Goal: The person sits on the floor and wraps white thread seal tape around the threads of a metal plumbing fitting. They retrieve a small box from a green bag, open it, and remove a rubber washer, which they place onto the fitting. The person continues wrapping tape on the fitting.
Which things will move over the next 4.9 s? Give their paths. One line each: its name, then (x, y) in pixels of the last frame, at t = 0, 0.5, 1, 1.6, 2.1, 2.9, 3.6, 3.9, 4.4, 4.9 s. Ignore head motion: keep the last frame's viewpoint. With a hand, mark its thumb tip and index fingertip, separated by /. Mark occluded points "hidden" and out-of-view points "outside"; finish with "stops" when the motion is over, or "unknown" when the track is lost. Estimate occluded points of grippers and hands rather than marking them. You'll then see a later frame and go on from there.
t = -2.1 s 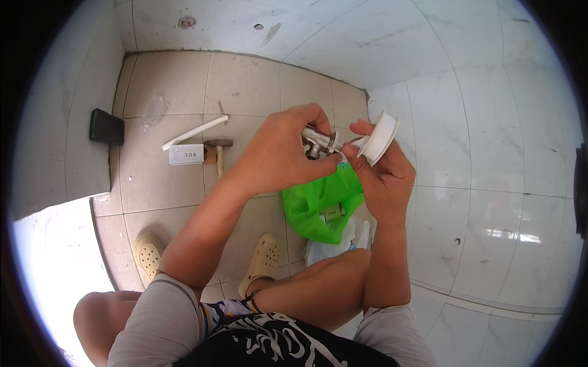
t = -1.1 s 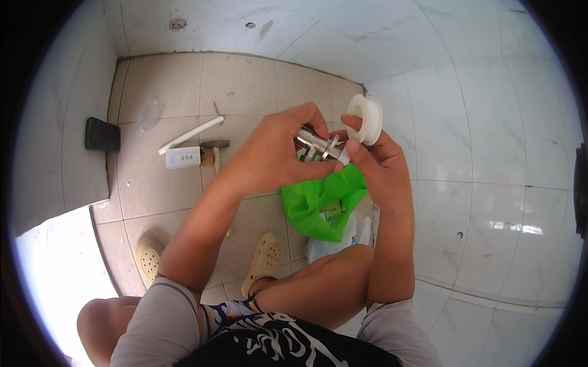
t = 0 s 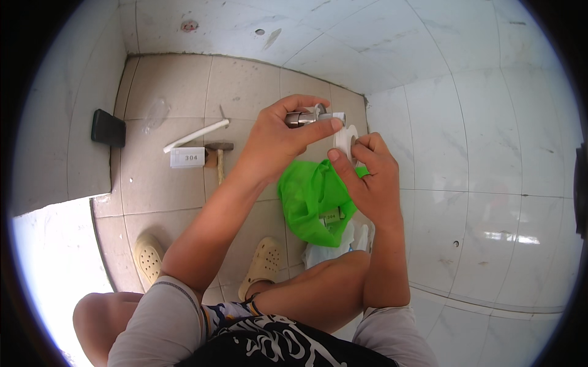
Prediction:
chrome angle valve fitting: (309, 117) (298, 113) (310, 131) (323, 150) (329, 145) (283, 104) (336, 160) (310, 119) (286, 105) (278, 97)
white thread seal tape roll: (346, 145) (330, 168) (351, 157) (372, 143) (354, 127) (337, 170) (370, 132) (333, 140) (325, 164) (325, 159)
left hand: (338, 126)/(328, 110) (322, 120)/(309, 105) (327, 140)/(322, 128) (331, 160)/(335, 139) (330, 120)/(338, 128) (271, 86)/(277, 91) (333, 136)/(334, 140) (297, 93)/(305, 102) (270, 84)/(277, 91) (260, 81)/(267, 89)
right hand: (332, 155)/(348, 159) (314, 179)/(334, 177) (347, 163)/(346, 165) (397, 133)/(362, 129) (372, 128)/(343, 135) (322, 171)/(324, 183) (395, 120)/(358, 124) (332, 144)/(322, 144) (312, 160)/(320, 156) (308, 162)/(320, 159)

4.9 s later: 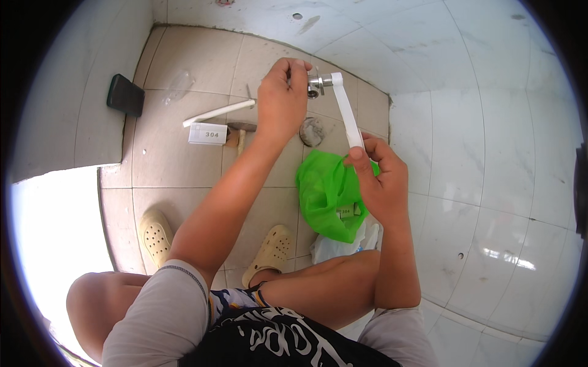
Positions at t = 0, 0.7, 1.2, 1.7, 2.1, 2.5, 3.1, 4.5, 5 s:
chrome angle valve fitting: (316, 83) (307, 84) (321, 99) (341, 132) (360, 151) (349, 120) (329, 102) (353, 141) (345, 114)
white thread seal tape roll: (359, 153) (337, 164) (342, 166) (415, 133) (403, 126) (363, 146) (355, 148) (382, 135) (373, 138)
left hand: (300, 63)/(306, 73) (294, 65)/(303, 72) (310, 76)/(310, 82) (341, 111)/(340, 105) (361, 126)/(363, 118) (344, 94)/(341, 88) (315, 78)/(309, 73) (350, 113)/(351, 105) (330, 92)/(329, 85)
right hand: (343, 154)/(353, 152) (336, 169)/(337, 152) (345, 170)/(339, 151) (432, 141)/(434, 108) (400, 121)/(407, 106) (379, 123)/(367, 119) (342, 145)/(352, 121) (390, 115)/(380, 113) (360, 124)/(364, 109)

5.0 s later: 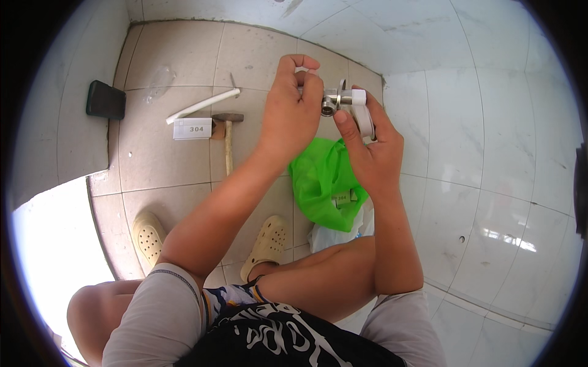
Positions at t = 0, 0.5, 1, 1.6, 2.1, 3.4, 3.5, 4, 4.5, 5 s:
chrome angle valve fitting: (332, 97) (341, 102) (348, 105) (338, 93) (334, 93) (355, 122) (354, 112) (334, 93) (335, 105) (347, 139)
white thread seal tape roll: (364, 122) (375, 126) (379, 130) (368, 116) (369, 131) (373, 141) (374, 136) (366, 128) (382, 128) (393, 111)
left hand: (314, 75)/(312, 67) (327, 79)/(327, 73) (338, 85)/(333, 77) (338, 78)/(340, 75) (335, 79)/(333, 72) (359, 110)/(362, 92) (356, 100)/(358, 88) (334, 82)/(333, 75) (335, 102)/(339, 89) (341, 139)/(358, 125)
right hand: (348, 108)/(353, 90) (360, 105)/(362, 95) (369, 104)/(363, 95) (356, 113)/(363, 94) (351, 124)/(360, 98) (380, 103)/(369, 106) (378, 105)/(366, 103) (353, 128)/(362, 104) (374, 125)/(380, 103) (403, 102)/(404, 89)

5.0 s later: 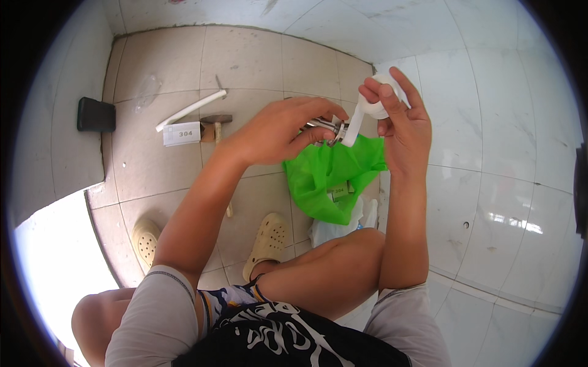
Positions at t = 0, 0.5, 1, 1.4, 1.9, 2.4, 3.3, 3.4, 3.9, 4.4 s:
chrome angle valve fitting: (332, 129) (316, 87) (301, 81) (310, 100) (329, 133) (327, 131) (314, 99) stops
white thread seal tape roll: (378, 96) (345, 114) (345, 120) (367, 105) (367, 97) (358, 121) (353, 109) (354, 110) (354, 95) (344, 109)
left hand: (326, 130)/(342, 114) (316, 76)/(323, 62) (304, 75)/(305, 62) (313, 99)/(319, 84) (328, 137)/(339, 120) (327, 128)/(346, 118) (320, 103)/(323, 96) (318, 103)/(322, 96) (325, 99)/(326, 94) (317, 93)/(321, 92)
right hand: (386, 85)/(388, 73) (332, 104)/(337, 90) (329, 121)/(335, 93) (370, 98)/(375, 74) (374, 88)/(377, 73) (352, 91)/(351, 96) (332, 105)/(338, 94) (331, 106)/(337, 94) (333, 105)/(339, 92) (329, 104)/(333, 89)

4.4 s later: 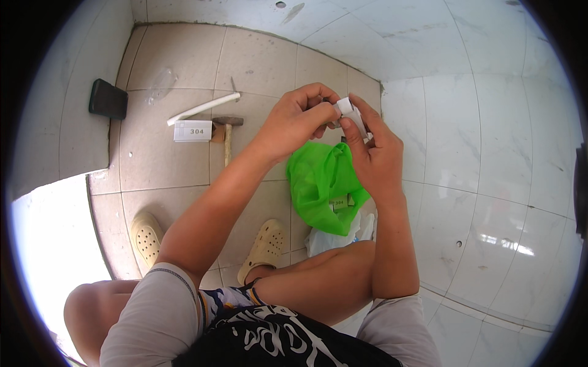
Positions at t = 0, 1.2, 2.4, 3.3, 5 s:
chrome angle valve fitting: (332, 110) (326, 140) (315, 103) (343, 158) (322, 131)
white thread seal tape roll: (358, 125) (367, 123) (349, 135) (371, 115) (355, 138)
left hand: (336, 107)/(339, 107) (331, 149)/(329, 130) (327, 109)/(320, 96) (349, 167)/(349, 147) (330, 138)/(326, 122)
right hand: (346, 119)/(349, 105) (366, 116)/(369, 97) (334, 137)/(340, 111) (367, 107)/(374, 94) (343, 139)/(345, 115)

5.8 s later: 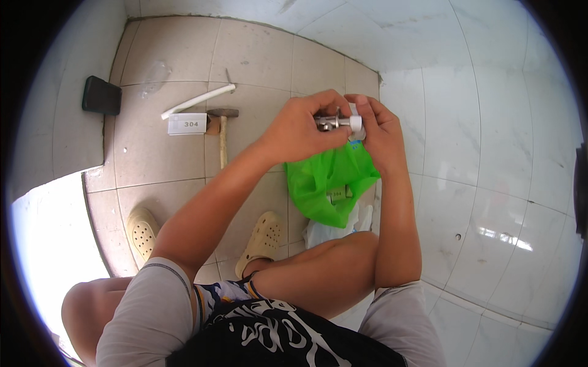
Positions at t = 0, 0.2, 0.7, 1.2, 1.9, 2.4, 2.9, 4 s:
chrome angle valve fitting: (331, 122) (318, 98) (303, 89) (315, 118) (332, 126) (318, 96) (306, 93) (335, 120)
white thread seal tape roll: (357, 126) (343, 120) (340, 125) (351, 116) (358, 124) (346, 120) (348, 126) (362, 122)
left hand: (345, 133)/(343, 116) (332, 102)/(328, 92) (319, 93)/(312, 82) (322, 126)/(320, 109) (347, 137)/(346, 123) (333, 100)/(332, 93) (321, 97)/(314, 87) (349, 130)/(350, 112)
right hand: (354, 100)/(346, 100) (339, 111)/(333, 107) (327, 128)/(333, 101) (348, 111)/(349, 88) (354, 97)/(350, 96) (340, 106)/(335, 100) (331, 124)/(332, 97) (362, 100)/(353, 99)

